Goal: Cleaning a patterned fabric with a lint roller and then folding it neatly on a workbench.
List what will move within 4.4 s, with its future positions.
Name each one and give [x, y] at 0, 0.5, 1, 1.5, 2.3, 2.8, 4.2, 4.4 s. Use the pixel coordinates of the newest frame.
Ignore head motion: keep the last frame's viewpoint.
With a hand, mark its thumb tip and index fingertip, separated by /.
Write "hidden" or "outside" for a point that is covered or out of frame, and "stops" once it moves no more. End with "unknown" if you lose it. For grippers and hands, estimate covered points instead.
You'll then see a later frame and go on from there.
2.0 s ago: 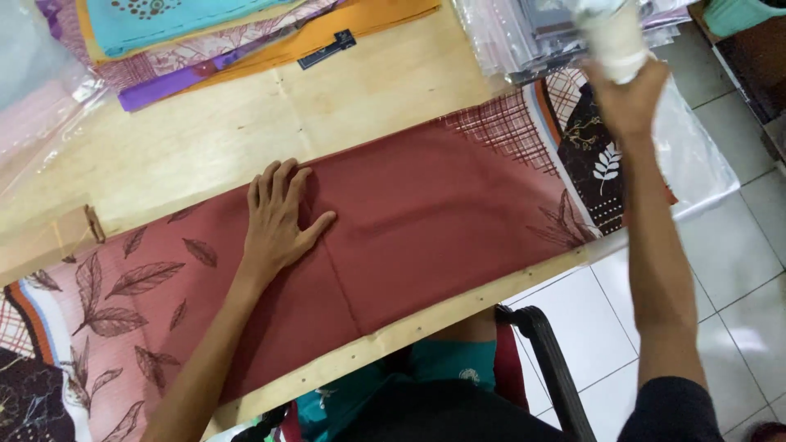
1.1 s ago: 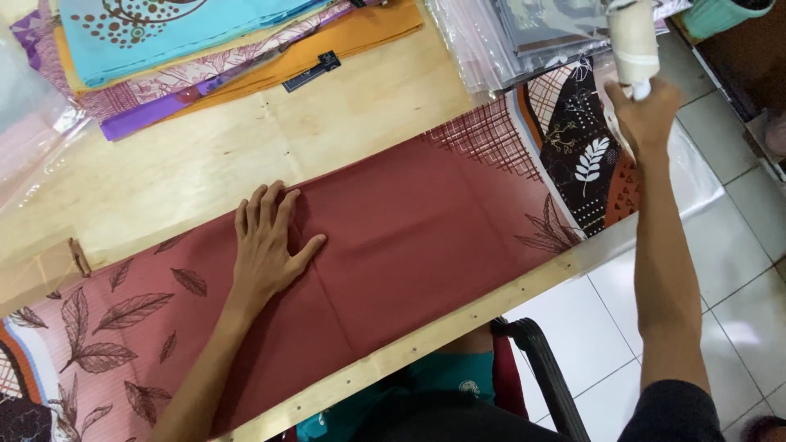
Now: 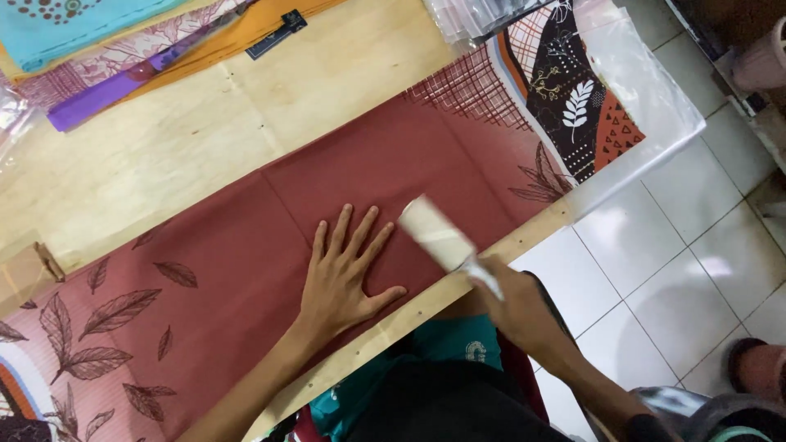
white lint roller: [448, 246] [493, 212] [505, 204] [588, 161] [576, 146] [424, 170] [448, 239] [527, 176]
left hand: [411, 294]/[394, 224] [410, 293]/[393, 224] [410, 295]/[394, 225] [410, 293]/[397, 226] [411, 295]/[395, 225] [392, 240]/[363, 174] [414, 278]/[397, 215] [413, 284]/[399, 222]
right hand: [478, 274]/[485, 258] [505, 251]/[516, 236] [534, 246]/[541, 227] [603, 207]/[608, 183] [593, 189]/[596, 171] [460, 207]/[454, 182] [489, 280]/[484, 253] [550, 225]/[554, 205]

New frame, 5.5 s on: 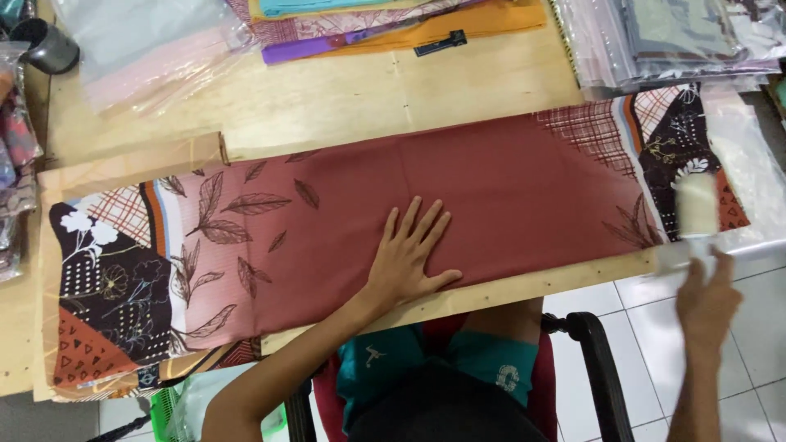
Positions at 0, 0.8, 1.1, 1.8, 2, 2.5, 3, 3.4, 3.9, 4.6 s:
white lint roller: [698, 219] [451, 164] [587, 138] [533, 154] [486, 171] [467, 256] [482, 263] [593, 238] [648, 225] [520, 254]
left hand: [461, 273]/[450, 210] [403, 183]/[390, 146] [405, 183]/[391, 144] [404, 183]/[390, 145] [404, 183]/[391, 144] [447, 279]/[432, 208] [449, 281]/[433, 209] [448, 282]/[431, 209] [447, 282]/[430, 208] [417, 256]/[401, 202]
right hand: [694, 260]/[705, 249] [473, 208]/[476, 190] [586, 184]/[595, 162] [533, 202]/[540, 179] [504, 216]/[508, 194] [490, 308]/[496, 287] [512, 313]/[515, 290] [589, 297]/[597, 280] [641, 278]/[648, 262] [521, 318]/[534, 295]

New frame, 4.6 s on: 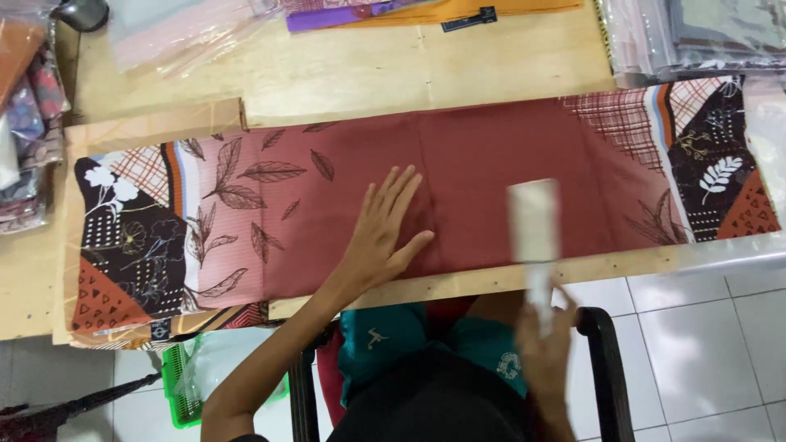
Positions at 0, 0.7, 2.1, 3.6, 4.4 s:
white lint roller: [536, 242] [581, 230] [301, 300] [480, 209] [500, 135]
left hand: [430, 235]/[418, 179] [386, 248]/[366, 196] [258, 185]/[242, 146] [275, 190]/[248, 151] [285, 163]/[265, 121]
right hand: [532, 306]/[546, 284] [559, 288]/[581, 266] [323, 351]/[327, 326] [467, 266]/[471, 257] [500, 182]/[502, 163]

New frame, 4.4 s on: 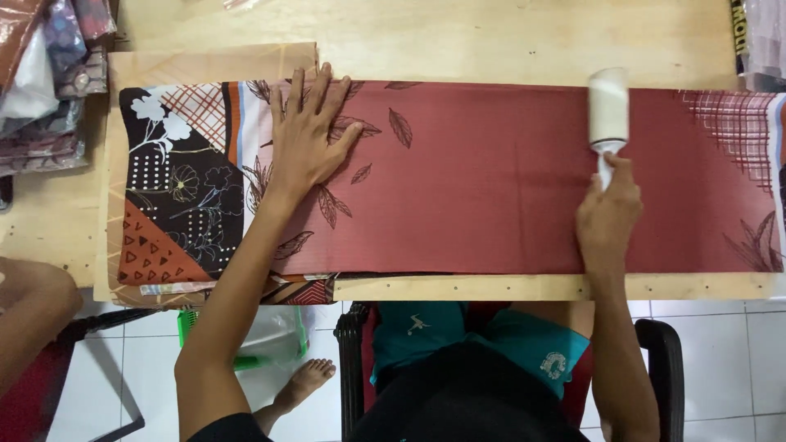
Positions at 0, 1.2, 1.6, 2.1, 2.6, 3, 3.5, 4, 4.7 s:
white lint roller: [608, 126] [457, 248] [635, 236] [580, 180] [604, 174] [343, 239] [354, 154] [280, 153] [197, 150]
left hand: [362, 126]/[346, 74] [426, 205]/[425, 153] [432, 228]/[430, 172] [437, 229]/[434, 173] [426, 223]/[419, 162] [254, 200]/[229, 163] [249, 202]/[223, 166] [194, 223]/[99, 192] [239, 243]/[107, 212]
right hand: [594, 180]/[601, 159] [472, 306]/[475, 281] [615, 290]/[631, 276] [584, 238]/[593, 214] [600, 231]/[617, 202] [402, 256]/[393, 235] [402, 176]/[397, 156] [338, 176]/[329, 152] [250, 154]/[238, 134]

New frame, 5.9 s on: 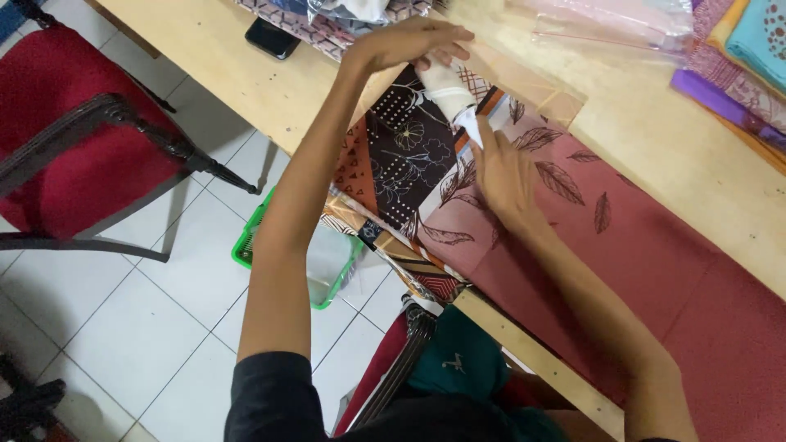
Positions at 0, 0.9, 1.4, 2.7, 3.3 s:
white lint roller: [451, 96] [408, 175] [469, 290] [621, 377] outside
left hand: [462, 39]/[474, 41] [452, 92]/[440, 79] [449, 137]/[445, 92] [458, 203]/[441, 140] [437, 194]/[433, 139]
right hand: [473, 139]/[477, 116] [430, 229]/[430, 198] [498, 355]/[493, 315] outside/[626, 435] outside

